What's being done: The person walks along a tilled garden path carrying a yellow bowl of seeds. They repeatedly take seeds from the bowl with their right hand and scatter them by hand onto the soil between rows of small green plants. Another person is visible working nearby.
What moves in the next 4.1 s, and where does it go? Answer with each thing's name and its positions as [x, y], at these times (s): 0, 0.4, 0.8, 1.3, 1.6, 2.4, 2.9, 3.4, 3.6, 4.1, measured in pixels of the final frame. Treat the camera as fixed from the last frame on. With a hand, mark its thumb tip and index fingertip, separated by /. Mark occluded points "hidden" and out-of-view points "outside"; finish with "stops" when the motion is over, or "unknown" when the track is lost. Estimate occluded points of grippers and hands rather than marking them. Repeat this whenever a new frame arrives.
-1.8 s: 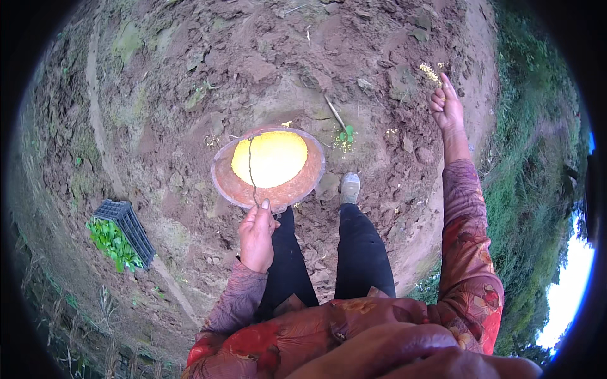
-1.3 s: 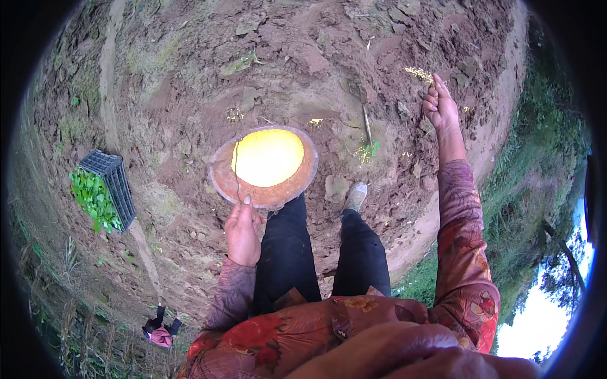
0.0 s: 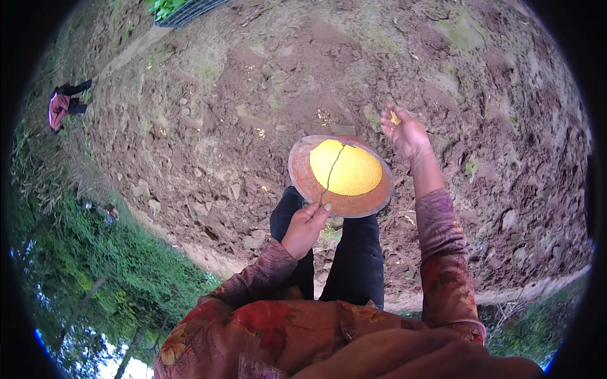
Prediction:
reddish bucket of yellow seeds with wire handle: [340, 175] [337, 182] [363, 169] [327, 83] [235, 32] [192, 34] [233, 7] outside outside outside
left hand: [329, 205]/[330, 217] [351, 209]/[352, 224] [367, 202]/[368, 219] [335, 102]/[342, 119] [240, 44]/[248, 53] [178, 51]/[176, 57] [206, 26]/[199, 33] outside outside outside
right hand: [398, 110]/[389, 109] [359, 180]/[354, 181] [356, 180]/[362, 180] [368, 90]/[364, 102] outside outside outside [443, 27]/[438, 25] [468, 48]/[463, 44] [509, 85]/[506, 80]

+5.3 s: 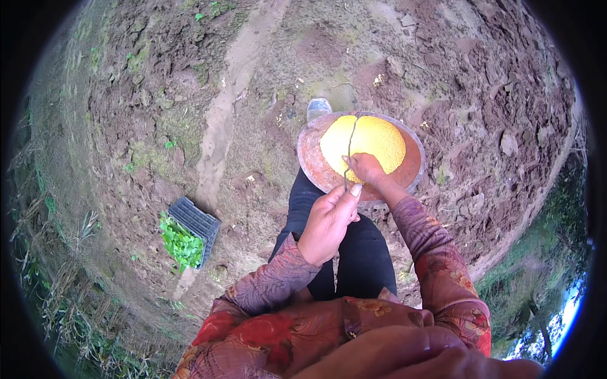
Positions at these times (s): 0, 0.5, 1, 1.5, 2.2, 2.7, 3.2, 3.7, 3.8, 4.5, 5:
reddish bucket of yellow seeds with wire handle: [361, 152] [293, 45] [261, 39] [360, 15] [393, 11] [432, 13] [499, 31] [510, 27] [503, 17] outside outside
left hand: [353, 187]/[353, 206] [285, 71]/[287, 87] [244, 60]/[248, 70] [336, 32]/[340, 42] [374, 9]/[378, 18] [414, 2]/[416, 8] [508, 45]/[509, 55] [518, 40]/[519, 50] [511, 29]/[512, 37] outside outside
right hand: [343, 157]/[350, 162] [351, 40]/[348, 48] [370, 13]/[367, 17] outside [493, 52]/[488, 47] [513, 103]/[508, 108] [439, 57]/[439, 62] [470, 50]/[462, 50] [476, 40]/[470, 41] outside outside

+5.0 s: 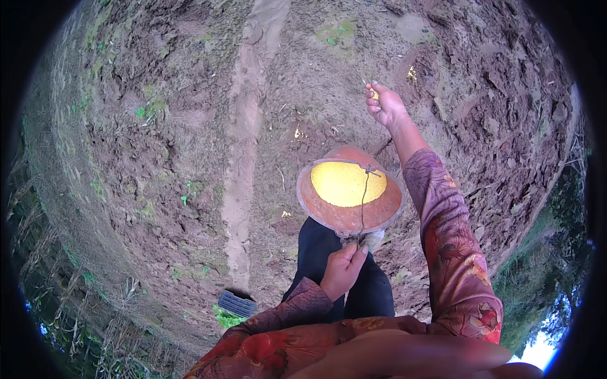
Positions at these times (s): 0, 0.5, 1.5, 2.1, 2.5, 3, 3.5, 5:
reddish bucket of yellow seeds with wire handle: [349, 190] [346, 182] [409, 226] [462, 272] [493, 289] [513, 265] [525, 272] [518, 280]
left hand: [365, 249]/[358, 258] [361, 245]/[355, 255] [389, 241]/[380, 255] [468, 275]/[461, 285] [497, 289]/[490, 296] [509, 274]/[505, 280] [518, 287]/[516, 292] [518, 286]/[516, 291]
right hand: [373, 82]/[368, 86] [385, 74]/[378, 77] [426, 264]/[424, 263] [432, 298]/[432, 296] [452, 294]/[452, 292] [489, 265]/[489, 259] [488, 233]/[483, 233] [501, 281]/[501, 280]

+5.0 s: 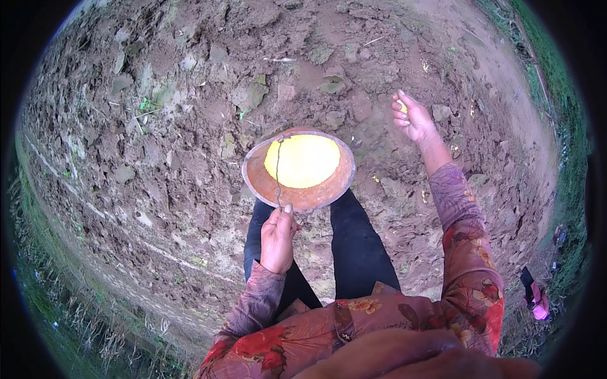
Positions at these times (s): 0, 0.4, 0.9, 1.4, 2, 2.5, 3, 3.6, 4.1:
reddish bucket of yellow seeds with wire handle: [299, 170] [270, 159] [203, 169] [174, 191] [168, 188] [161, 138] [150, 85] [160, 165] [167, 194]
left hand: [287, 206]/[290, 225] [260, 195]/[263, 215] [205, 200]/[210, 214] [179, 216]/[185, 226] [168, 216]/[172, 225] [158, 172]/[161, 182] [148, 122]/[147, 133] [161, 194]/[163, 203] [171, 225]/[174, 233]
right hand: [403, 90]/[397, 95] [374, 68]/[365, 70] [275, 48]/[271, 54] [214, 94]/[214, 100] [242, 63]/[238, 71] [236, 27]/[247, 30] [231, 104]/[242, 98] [232, 152]/[244, 154] [219, 130]/[226, 133]

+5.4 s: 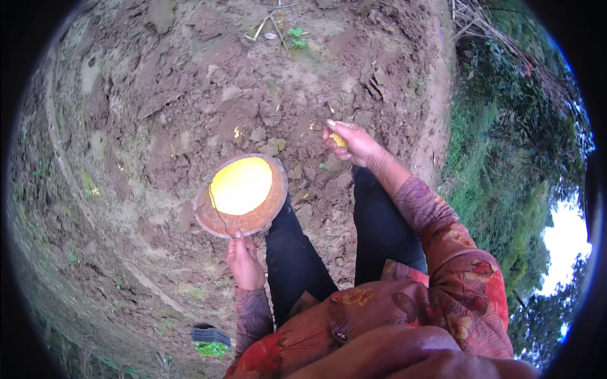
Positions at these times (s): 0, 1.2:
reddish bucket of yellow seeds with wire handle: [241, 194] [376, 38]
left hand: [236, 232]/[244, 245] [371, 37]/[374, 47]
right hand: [332, 125]/[329, 136] [421, 95]/[419, 93]

